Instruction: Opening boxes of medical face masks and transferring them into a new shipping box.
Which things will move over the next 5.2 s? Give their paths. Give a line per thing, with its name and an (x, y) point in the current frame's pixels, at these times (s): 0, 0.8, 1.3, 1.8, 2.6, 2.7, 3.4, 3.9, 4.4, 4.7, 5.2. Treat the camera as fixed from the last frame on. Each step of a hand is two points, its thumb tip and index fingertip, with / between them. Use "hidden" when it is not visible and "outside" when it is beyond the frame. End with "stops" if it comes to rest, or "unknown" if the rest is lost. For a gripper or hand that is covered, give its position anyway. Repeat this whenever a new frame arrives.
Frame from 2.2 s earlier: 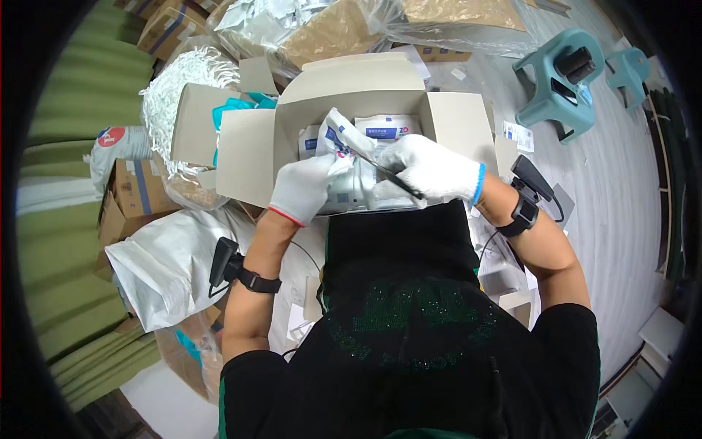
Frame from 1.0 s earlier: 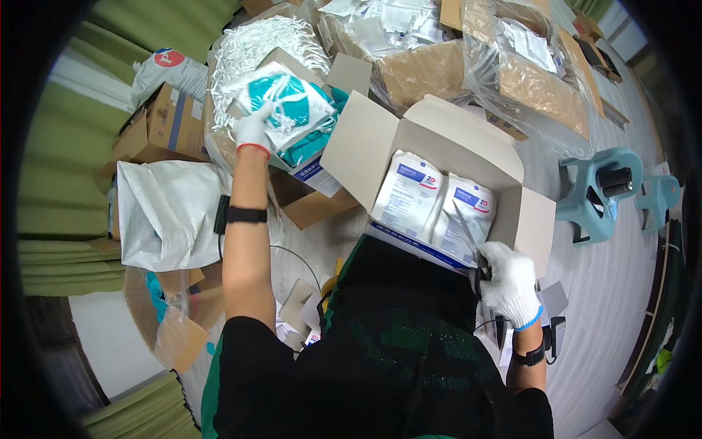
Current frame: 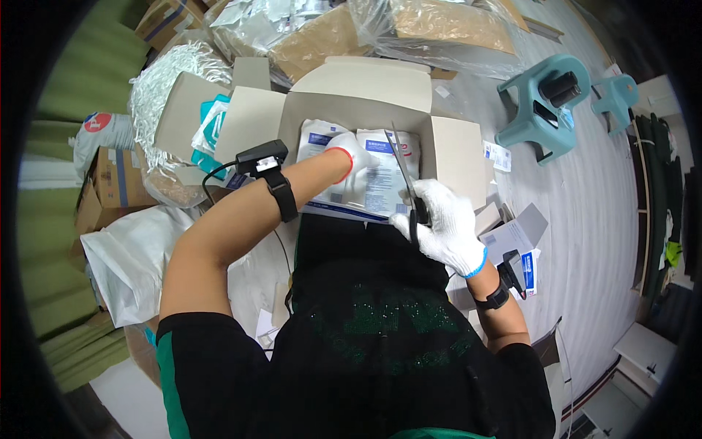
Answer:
black-handled scissors: (411, 193) (419, 198) (426, 197) (404, 198) (410, 187) (406, 185) (409, 192) (410, 195) (414, 198) stops
stack of mask packets: (386, 173) (392, 162) (395, 143) (358, 137) (356, 160) (347, 150) (218, 123) (211, 117) stops
stack of mask packets: hidden hidden hidden (374, 179) (374, 179) (374, 179) (374, 179) (374, 179) (374, 179) (381, 171) (359, 134)
left hand: (376, 164)/(354, 154) (392, 170)/(381, 135) (385, 164)/(374, 161) (345, 153)/(345, 151) (340, 163)/(349, 141) (332, 155)/(340, 133) (209, 125)/(198, 132) (335, 132)/(332, 135) (367, 161)/(351, 160) (385, 179)/(379, 170) (348, 150)/(343, 125)
right hand: (399, 218)/(411, 195) (397, 220)/(414, 198) (399, 225)/(419, 201) (377, 219)/(405, 201) (413, 226)/(402, 203) (412, 231)/(401, 206) (404, 229)/(400, 207) (400, 236)/(398, 206) (402, 237)/(400, 210) (405, 233)/(399, 208) (400, 231)/(404, 209)

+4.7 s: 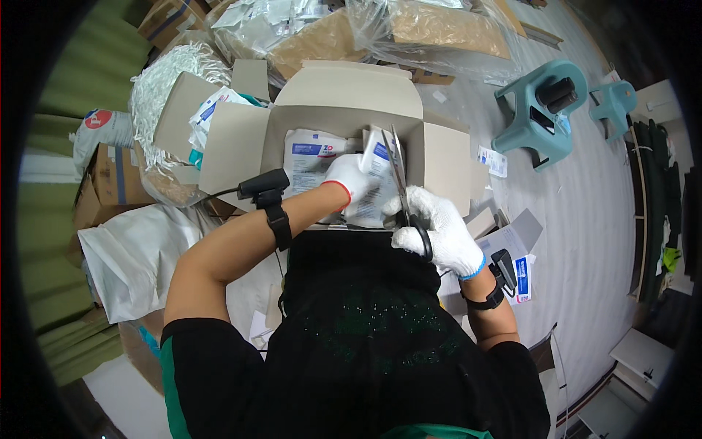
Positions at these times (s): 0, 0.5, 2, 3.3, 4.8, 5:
black-handled scissors: (403, 201) (406, 202) (401, 201) (367, 228) (370, 193) (361, 193)
stack of mask packets: (374, 176) (352, 139) (195, 102) (218, 107) stops
left hand: (379, 183)/(373, 174) (341, 155)/(337, 130) (169, 110)/(182, 103) (340, 167)/(319, 159) (311, 170)/(296, 172) (314, 174)/(299, 175)
right hand: (395, 237)/(390, 212) (390, 234)/(394, 213) (390, 238)/(390, 215) (364, 268)/(374, 237) (346, 207)/(368, 221) (338, 205)/(366, 217)

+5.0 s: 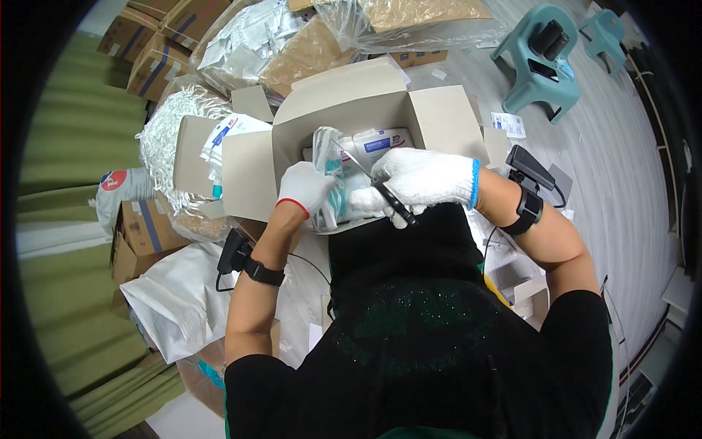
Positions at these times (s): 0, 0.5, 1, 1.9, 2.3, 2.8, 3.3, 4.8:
black-handled scissors: (378, 187) (387, 182) (389, 184) (394, 171) (399, 182) (438, 178) (434, 182) (434, 199)
stack of mask packets: (328, 176) (357, 154) (335, 170) (358, 152) (344, 169) (167, 137) (243, 132) (235, 127)
left hand: (333, 180)/(320, 184) (348, 177)/(344, 174) (328, 169)/(329, 164) (357, 177)/(354, 171) (341, 183)/(348, 167) (154, 158)/(161, 152) (220, 145)/(206, 155) (366, 150)/(363, 151)
right hand: (359, 204)/(390, 209) (369, 201)/(388, 206) (387, 221)/(399, 196) (372, 202)/(399, 182) (400, 221)/(409, 191) (414, 209)/(443, 185) (411, 219)/(437, 190) (414, 229)/(435, 197)

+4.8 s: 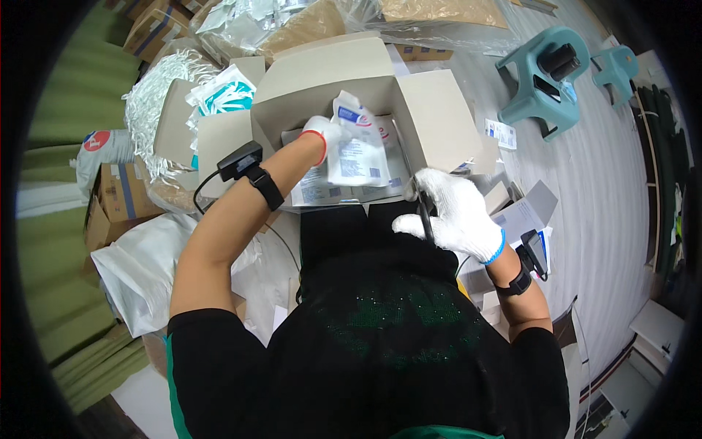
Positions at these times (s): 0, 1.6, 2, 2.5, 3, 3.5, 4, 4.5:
black-handled scissors: (420, 200) (412, 209) (406, 198) (413, 205) (418, 197) (384, 171) (407, 184) (429, 122)
stack of mask packets: (391, 165) (391, 165) (371, 159) (375, 153) (367, 125) (354, 133) (337, 150) (369, 116)
left hand: (354, 138)/(350, 138) (367, 162)/(356, 156) (364, 158)/(352, 150) (377, 151)/(374, 153) (348, 147)/(348, 134) (347, 153)/(346, 137) (314, 143)/(321, 132) (323, 106)/(343, 91)
right hand: (396, 228)/(421, 197) (388, 240)/(413, 209) (386, 238)/(408, 205) (389, 236)/(414, 207) (399, 229)/(407, 205) (358, 191)/(389, 191) (400, 218)/(413, 203) (397, 127)/(410, 117)

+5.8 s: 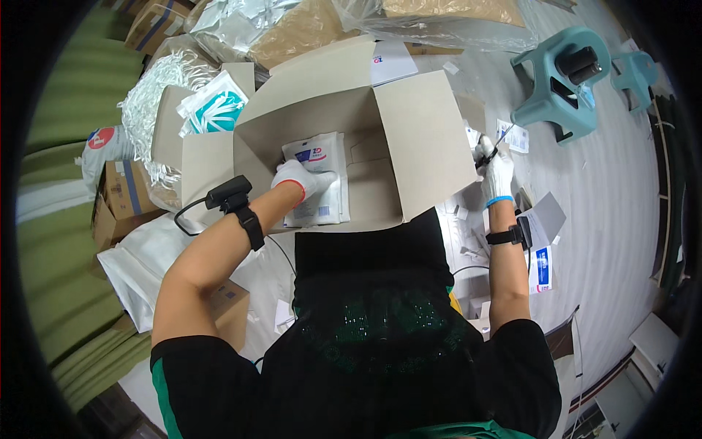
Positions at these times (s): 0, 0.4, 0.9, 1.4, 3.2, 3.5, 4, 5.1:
black-handled scissors: (493, 151) (512, 101) (411, 142) (399, 159) (420, 217) (407, 209) (326, 224) (455, 207)
stack of mask packets: (472, 140) (463, 160) stops
stack of mask packets: (316, 179) (321, 178) (328, 159) (326, 158) (309, 182) (253, 153) (285, 215) (282, 204)
left hand: (332, 179)/(298, 170) (328, 170)/(311, 170) (330, 173)/(322, 155) (323, 174)/(313, 165) (301, 162)/(309, 156) (247, 154)/(275, 117) (257, 159)/(287, 158) (275, 166)/(281, 172)
right hand: (484, 138)/(481, 144) (502, 88)/(499, 85) (380, 168)/(399, 136) (373, 188)/(387, 158) (393, 259)/(415, 222) (388, 239)/(391, 208) (327, 250)/(327, 221) (453, 210)/(453, 211)

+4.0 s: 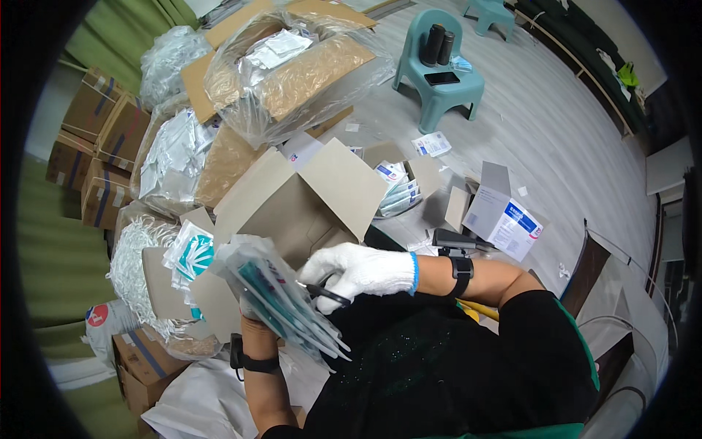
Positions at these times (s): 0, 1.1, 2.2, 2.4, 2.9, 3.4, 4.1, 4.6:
black-handled scissors: (310, 289) (416, 230) (431, 235) hidden hidden hidden hidden hidden
stack of mask packets: (280, 299) (273, 299) (280, 287) (312, 273) (322, 252) (307, 267) (292, 259) (286, 271)
left hand: (242, 272)/(263, 262) (258, 274)/(265, 277) (271, 276)/(277, 259) (289, 275)/(292, 254) (313, 249)/(298, 219) (276, 218)/(272, 212) (269, 240)/(265, 241) (234, 220)/(239, 228)
right hand: (320, 305)/(311, 288) (415, 234)/(416, 234) (431, 245)/(435, 243) (414, 252)/(412, 254) (312, 226)/(278, 156) (255, 218)/(252, 218) (223, 211)/(237, 209) (223, 213)/(229, 216)

